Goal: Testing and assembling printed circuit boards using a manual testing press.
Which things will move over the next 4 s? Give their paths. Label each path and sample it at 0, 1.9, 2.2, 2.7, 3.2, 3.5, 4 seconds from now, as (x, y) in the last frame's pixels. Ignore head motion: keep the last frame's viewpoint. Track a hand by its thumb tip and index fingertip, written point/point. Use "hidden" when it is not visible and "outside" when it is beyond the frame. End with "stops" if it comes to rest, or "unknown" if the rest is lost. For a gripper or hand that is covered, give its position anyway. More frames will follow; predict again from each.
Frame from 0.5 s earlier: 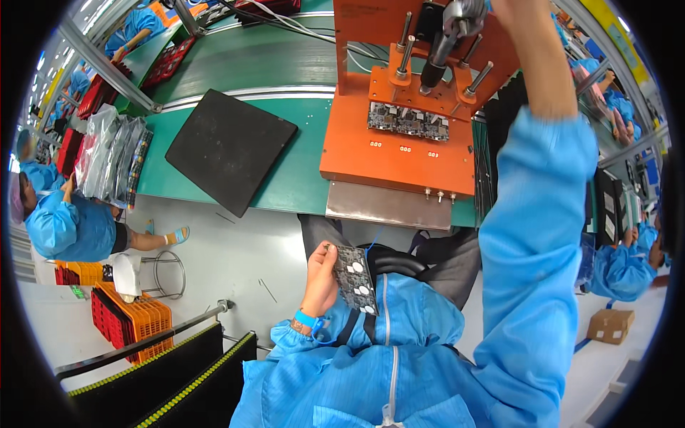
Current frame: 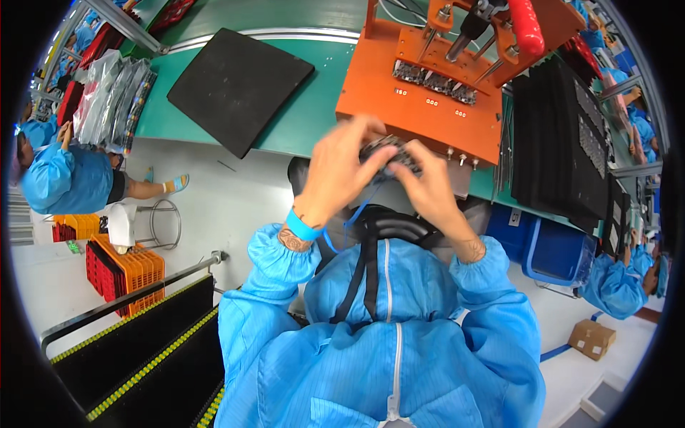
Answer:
black circuit board panel with white round parts: (387, 156) (364, 158) (361, 167) (394, 173) stops
black foam sheet carrying rows of circuit boards: (576, 134) (576, 134) (576, 134) (576, 134) (580, 151) (587, 156) (613, 169)
left hand: (381, 149)/(369, 134) (334, 150)/(325, 150) (330, 157)/(324, 156) (322, 183)/(299, 158) (563, 188)/(549, 144) (566, 192)/(564, 149) (514, 217)/(521, 181)
right hand: (391, 171)/(393, 157) (397, 169)/(404, 165) (391, 175)/(401, 172) (451, 207)/(464, 190) (598, 198)/(600, 201) (610, 206)/(608, 199) (620, 210)/(619, 202)

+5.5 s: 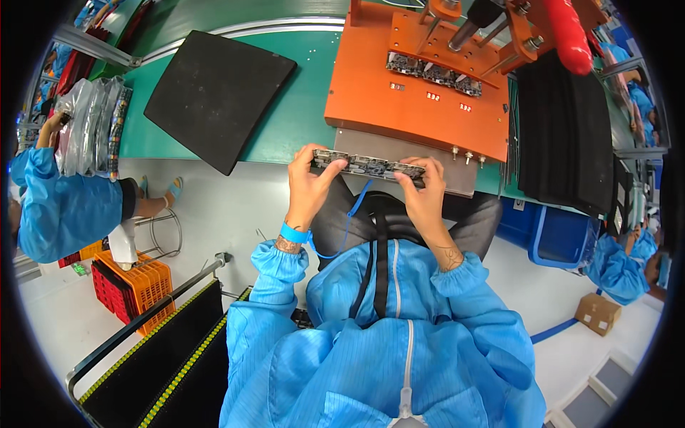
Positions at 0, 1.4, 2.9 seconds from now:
black circuit board panel with white round parts: (367, 167) (432, 172) hidden
left hand: (343, 163)/(330, 158) (417, 204)/(412, 189) (332, 220)/(328, 212)
right hand: (397, 175)/(408, 170) (445, 211)/(450, 199) (353, 298)/(333, 305)

